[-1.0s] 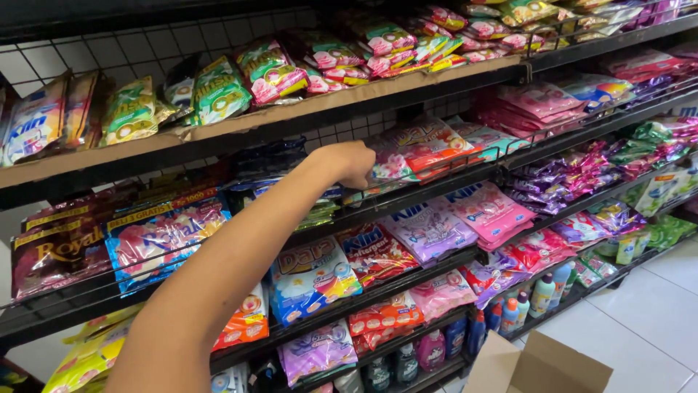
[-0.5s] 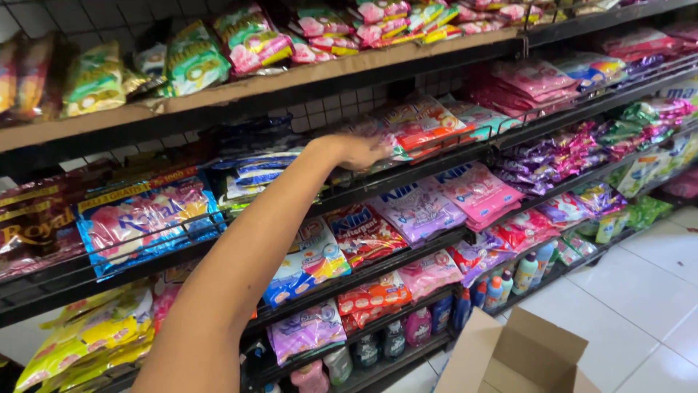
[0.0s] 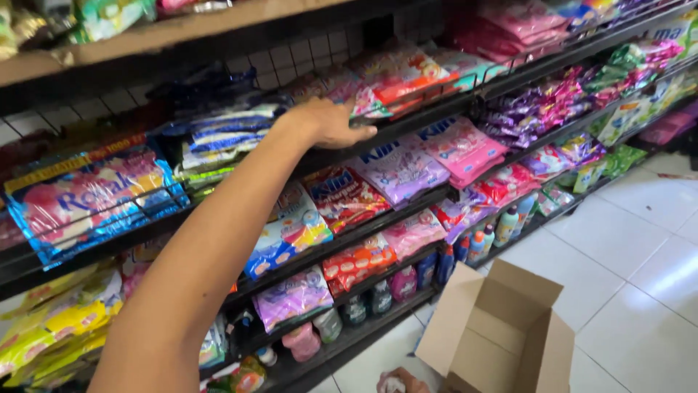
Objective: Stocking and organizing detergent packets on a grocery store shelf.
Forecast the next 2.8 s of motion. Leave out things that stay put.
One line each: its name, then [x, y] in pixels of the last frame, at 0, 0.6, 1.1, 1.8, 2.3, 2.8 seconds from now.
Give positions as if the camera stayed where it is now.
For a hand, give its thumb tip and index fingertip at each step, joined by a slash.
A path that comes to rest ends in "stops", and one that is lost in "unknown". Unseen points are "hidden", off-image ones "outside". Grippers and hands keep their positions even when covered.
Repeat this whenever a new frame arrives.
red and white checked cloth: [390, 383] outside outside outside outside [394, 385]
left hand: [376, 136]/[352, 101] [330, 279]/[317, 266] [338, 262]/[327, 257] [348, 263]/[334, 251] [363, 263]/[352, 240] [374, 362]/[364, 331]

